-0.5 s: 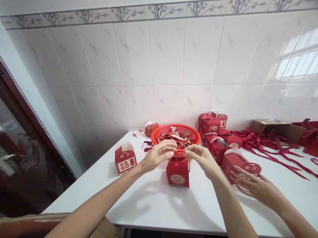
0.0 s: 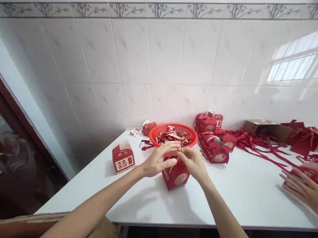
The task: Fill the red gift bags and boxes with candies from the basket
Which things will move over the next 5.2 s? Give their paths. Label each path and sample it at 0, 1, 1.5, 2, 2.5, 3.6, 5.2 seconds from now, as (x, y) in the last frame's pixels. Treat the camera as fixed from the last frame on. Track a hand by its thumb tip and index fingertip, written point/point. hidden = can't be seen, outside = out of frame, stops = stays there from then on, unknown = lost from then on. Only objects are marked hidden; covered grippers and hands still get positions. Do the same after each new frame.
red gift box with round emblem and cream rope handles: (176, 174) (236, 149) stops
red double-happiness gift box: (123, 158) (123, 158) (123, 158) (124, 158) (167, 166) (174, 172) (182, 164)
left hand: (178, 161)/(184, 149) (176, 157)/(179, 152) (154, 135)/(154, 136) (128, 145)/(126, 146) (156, 166)/(166, 152) (164, 175)/(169, 157) unknown
right hand: (177, 151)/(180, 158) (235, 131)/(237, 135) (234, 138)/(234, 137) (199, 143)/(197, 144) (183, 155)/(178, 147) (184, 180)/(176, 170) (194, 147)/(196, 158)

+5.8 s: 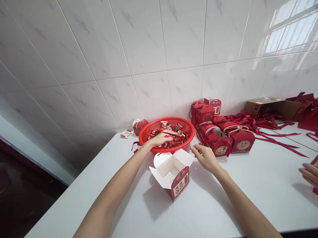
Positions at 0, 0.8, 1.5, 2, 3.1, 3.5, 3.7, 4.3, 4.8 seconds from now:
red and white candy packet: hidden hidden hidden (188, 147) (193, 143) (194, 143) (190, 146) (173, 180) (173, 180)
dark red candy packet: hidden hidden hidden (178, 147) (185, 162) (177, 165) (176, 179) hidden hidden
left hand: (173, 139)/(172, 143) (169, 151)/(175, 149) (175, 136)/(172, 137) (183, 142)/(189, 141) (183, 168)/(191, 161) (176, 168)/(179, 168) (169, 150)/(170, 153) (159, 147)/(165, 141) (160, 147)/(162, 147)
right hand: (190, 146)/(195, 157) (190, 148)/(190, 155) (190, 146)/(189, 154) (192, 142)/(187, 150) (193, 144)/(194, 145) (194, 143)/(194, 144) (191, 147)/(188, 145) (185, 155)/(182, 154) (184, 158)/(181, 157)

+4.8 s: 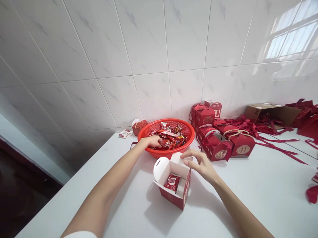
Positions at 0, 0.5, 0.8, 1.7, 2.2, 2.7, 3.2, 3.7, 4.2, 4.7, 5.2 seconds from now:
red double-happiness gift box: (174, 184) (173, 185) (174, 185) (173, 186) (174, 186) (174, 186) (174, 186) (174, 187) (172, 188) stops
small bunch of red wrapped candies: hidden hidden hidden hidden hidden hidden (164, 136) (173, 182) (173, 182) hidden hidden
left hand: (159, 148)/(161, 148) (172, 150)/(178, 141) (167, 151)/(171, 149) (169, 152)/(176, 150) (169, 150)/(170, 150) (172, 146)/(170, 146) (172, 137)/(171, 134) (175, 161)/(178, 159) (167, 177)/(165, 182) (163, 173)/(161, 171) (170, 183)/(170, 183)
right hand: (183, 161)/(181, 160) (182, 164)/(179, 163) (182, 165)/(179, 163) (182, 165)/(179, 163) (182, 164)/(179, 163) (181, 165)/(179, 163) (182, 165)/(179, 163) (182, 164)/(179, 153) (182, 167)/(180, 157) (180, 187)/(174, 177) (172, 178)/(176, 170)

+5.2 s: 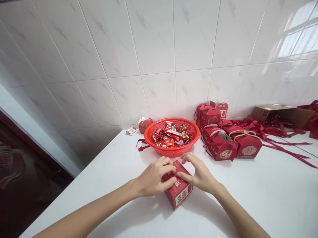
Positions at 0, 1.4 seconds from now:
red double-happiness gift box: (177, 184) (235, 162)
right hand: (177, 174)/(181, 167) (225, 183)/(228, 174)

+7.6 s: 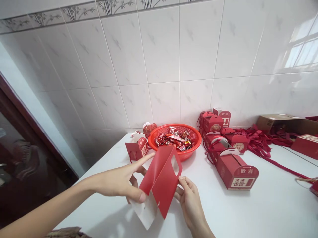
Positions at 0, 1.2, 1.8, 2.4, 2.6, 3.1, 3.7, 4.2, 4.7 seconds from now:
red gift bag with window: (160, 183) (174, 179) (173, 177) (185, 168) (186, 168) stops
handful of wrapped candies: hidden hidden hidden (177, 132) (175, 130) (171, 132) (170, 131) (191, 148) (189, 159)
left hand: (144, 196)/(153, 154) (179, 138)/(180, 142) unknown
right hand: (178, 173)/(177, 183) (182, 160)/(179, 162) (182, 170)/(177, 159) (195, 157)/(190, 153) (198, 155)/(192, 155) (201, 154)/(195, 153) (198, 156)/(193, 155) (196, 155)/(194, 155) (194, 156)/(194, 156)

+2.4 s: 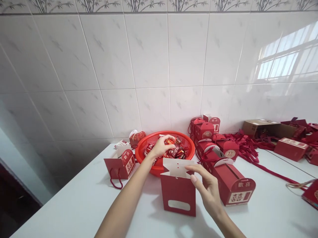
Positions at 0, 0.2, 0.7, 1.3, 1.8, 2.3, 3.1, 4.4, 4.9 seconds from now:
handful of wrapped candies: (168, 142) (166, 140) (162, 143) (161, 142) (185, 163) (183, 177) (180, 205) stops
left hand: (174, 146)/(175, 141) (173, 144)/(172, 137) (168, 146)/(168, 136) (169, 144)/(167, 134) (182, 157)/(194, 150) (185, 156)/(190, 154) (161, 174)/(165, 178) (168, 152)/(174, 150) (161, 169)/(165, 168)
right hand: (191, 174)/(185, 169) (193, 171)/(187, 171) (197, 169)/(190, 167) (194, 172)/(188, 171) (191, 171)/(189, 170) (189, 172)/(189, 171) stops

